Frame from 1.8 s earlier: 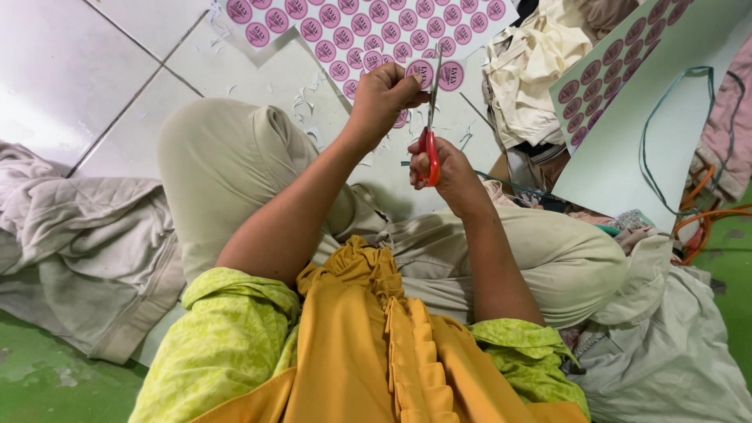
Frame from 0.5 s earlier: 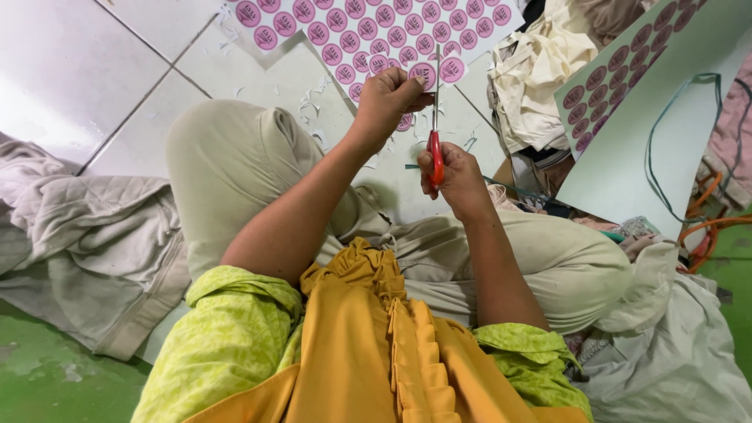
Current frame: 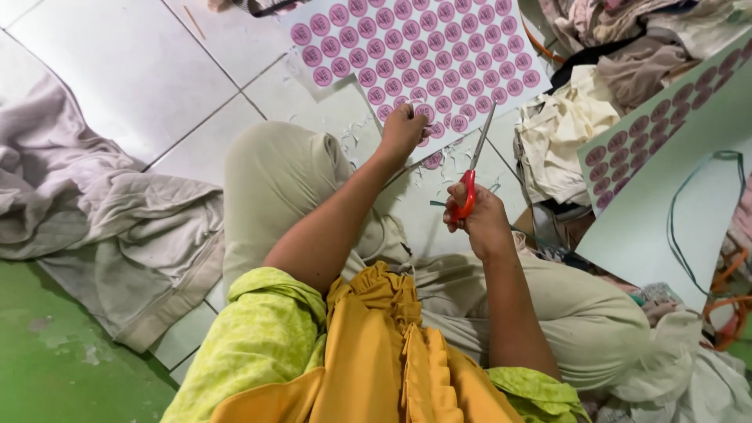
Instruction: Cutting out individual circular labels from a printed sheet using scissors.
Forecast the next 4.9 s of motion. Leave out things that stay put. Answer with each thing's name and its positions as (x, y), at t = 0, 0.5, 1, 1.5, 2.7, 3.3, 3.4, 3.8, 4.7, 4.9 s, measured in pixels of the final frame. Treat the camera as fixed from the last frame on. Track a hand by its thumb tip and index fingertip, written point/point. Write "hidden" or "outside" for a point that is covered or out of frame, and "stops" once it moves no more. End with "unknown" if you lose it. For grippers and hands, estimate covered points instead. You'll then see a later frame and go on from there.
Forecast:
red-handled scissors: (471, 172) (475, 174) (474, 180) (480, 173) (488, 178) (508, 189) (508, 186) (471, 185) (451, 188) (451, 187)
round pink label: hidden hidden hidden hidden hidden (469, 190) (466, 186) (443, 147) stops
left hand: (422, 118)/(423, 119) (400, 130)/(398, 108) (421, 149)/(429, 140) (424, 151)/(430, 137) (463, 176)/(463, 172) (468, 198)/(468, 192) (467, 196)/(467, 187) (449, 151)/(442, 152) (454, 153)/(444, 156) (454, 155)/(444, 157)
right hand: (455, 184)/(452, 193) (455, 181)/(456, 189) (455, 188)/(457, 195) (461, 179)/(462, 188) (467, 181)/(467, 188) (473, 199)/(486, 195) (475, 197)/(487, 192) (449, 201)/(454, 195) (440, 212)/(428, 198) (439, 214)/(428, 199)

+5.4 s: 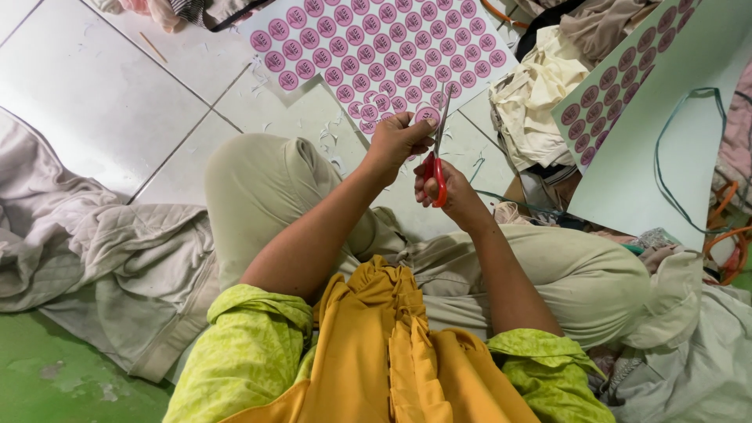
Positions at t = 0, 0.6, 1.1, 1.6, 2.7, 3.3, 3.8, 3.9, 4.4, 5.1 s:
red-handled scissors: (436, 155) (436, 156) (436, 155) (436, 156) (434, 155) (434, 162) (459, 149) (461, 150) (483, 145) (492, 135)
round pink label: (427, 118) (427, 120) (427, 121) (426, 121) (421, 117) (418, 121) (419, 122) (419, 121) (432, 137) (441, 143)
left hand: (435, 124)/(426, 129) (434, 125)/(428, 132) (432, 125)/(428, 132) (433, 127)/(426, 132) (428, 125)/(424, 125) (424, 129)/(418, 122) (426, 130)/(425, 127) (422, 130)/(421, 122) (433, 151)/(428, 154) (447, 152)/(443, 154)
right hand: (429, 181)/(418, 171) (428, 182)/(418, 172) (428, 179)/(418, 170) (426, 180)/(419, 173) (425, 182)/(421, 177) (426, 187)/(424, 181) (439, 164)/(439, 170) (441, 162)/(441, 167) (447, 162)/(458, 153) (455, 151)/(463, 146)

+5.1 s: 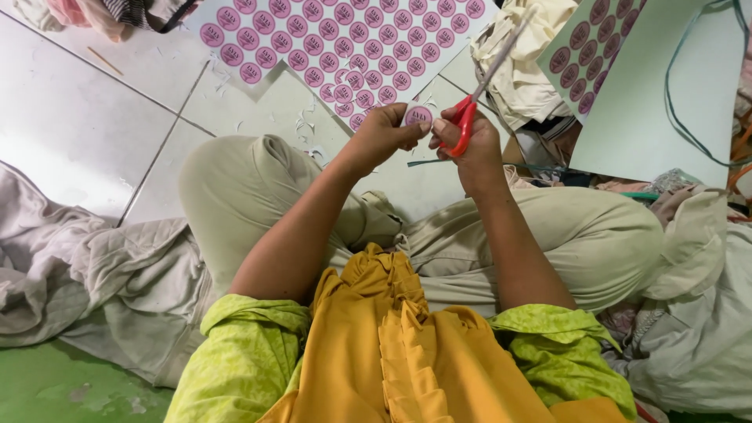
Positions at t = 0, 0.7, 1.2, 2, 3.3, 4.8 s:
red-handled scissors: (474, 99) (413, 131) (418, 132) (424, 139) (414, 137) (412, 140)
round pink label: (418, 119) (395, 90) (397, 97) (407, 100) (398, 102) (397, 109)
left hand: (426, 128)/(423, 130) (408, 99)/(399, 104) (407, 105)/(405, 106) (413, 108)/(402, 93) (403, 107)/(399, 114) (402, 113)/(401, 121)
right hand: (436, 124)/(445, 117) (404, 160)/(403, 152) (409, 157)/(405, 153) (415, 163)/(410, 160) (408, 164)/(399, 158) (403, 164)/(398, 160)

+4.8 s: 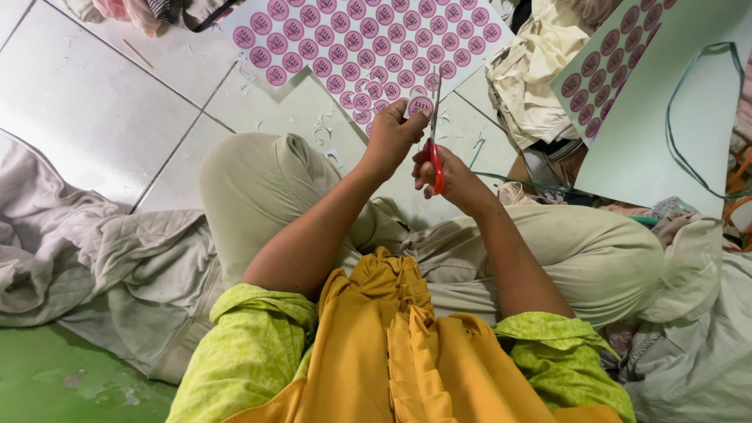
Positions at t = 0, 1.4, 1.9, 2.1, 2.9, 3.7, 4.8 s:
right hand: (423, 165)/(416, 160) (427, 168)/(425, 165) (428, 173)/(427, 168) (427, 174)/(428, 170) (425, 164)/(425, 161) (431, 165)/(415, 164) (431, 163)/(418, 161)

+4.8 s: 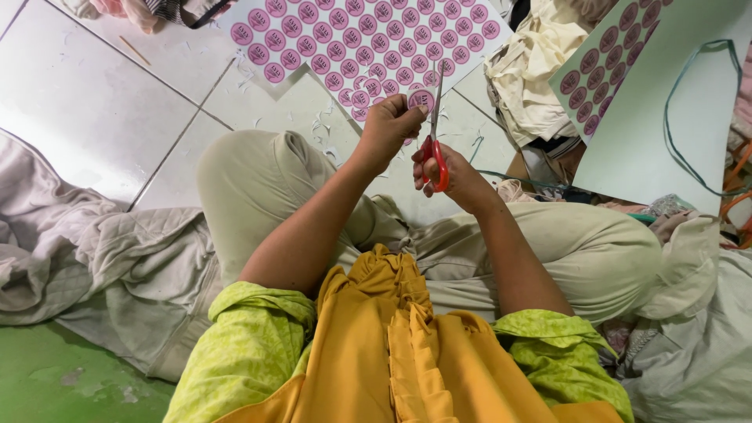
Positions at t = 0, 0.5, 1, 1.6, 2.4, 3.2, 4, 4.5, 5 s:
round pink label: (421, 102) (417, 103) (412, 102) (409, 100) (406, 102) (403, 101) (407, 106) (408, 113) (405, 115)
left hand: (426, 110)/(420, 117) (424, 112)/(417, 120) (418, 111)/(412, 119) (416, 105)/(409, 116) (418, 104)/(410, 115) (411, 107)/(404, 116) (414, 109)/(406, 117) (413, 118)/(408, 124) (408, 121)/(405, 125)
right hand: (429, 160)/(416, 159) (425, 161)/(419, 161) (424, 166)/(421, 164) (417, 168)/(418, 164) (419, 172)/(419, 170) (422, 177)/(424, 171) (420, 176)/(417, 171) (425, 176)/(420, 170) (427, 177)/(426, 172)

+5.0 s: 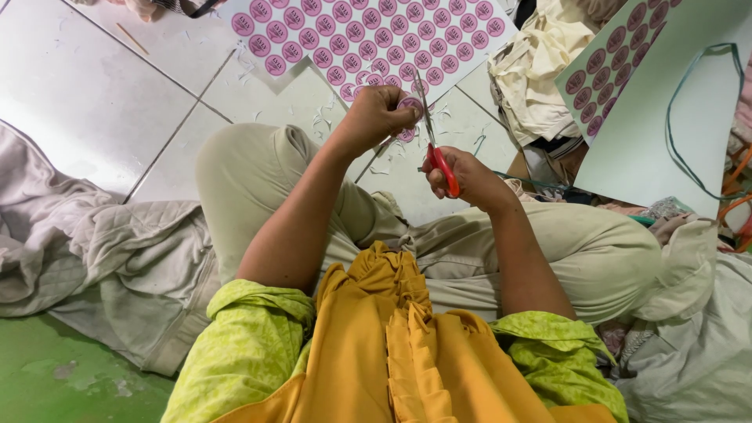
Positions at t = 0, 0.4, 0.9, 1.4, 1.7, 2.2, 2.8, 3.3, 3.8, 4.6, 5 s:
round pink label: (410, 109) (410, 111) (412, 104) (416, 95) (419, 99) (416, 99) (412, 99) (413, 94) (416, 99) stops
left hand: (414, 115)/(410, 119) (412, 117)/(409, 120) (416, 111)/(412, 114) (423, 104)/(414, 109) (424, 109)/(418, 113) (421, 109)/(416, 114) (418, 109)/(413, 112) (420, 100)/(415, 106) (425, 105)/(419, 112) (415, 106)/(411, 110) (418, 106)/(413, 108)

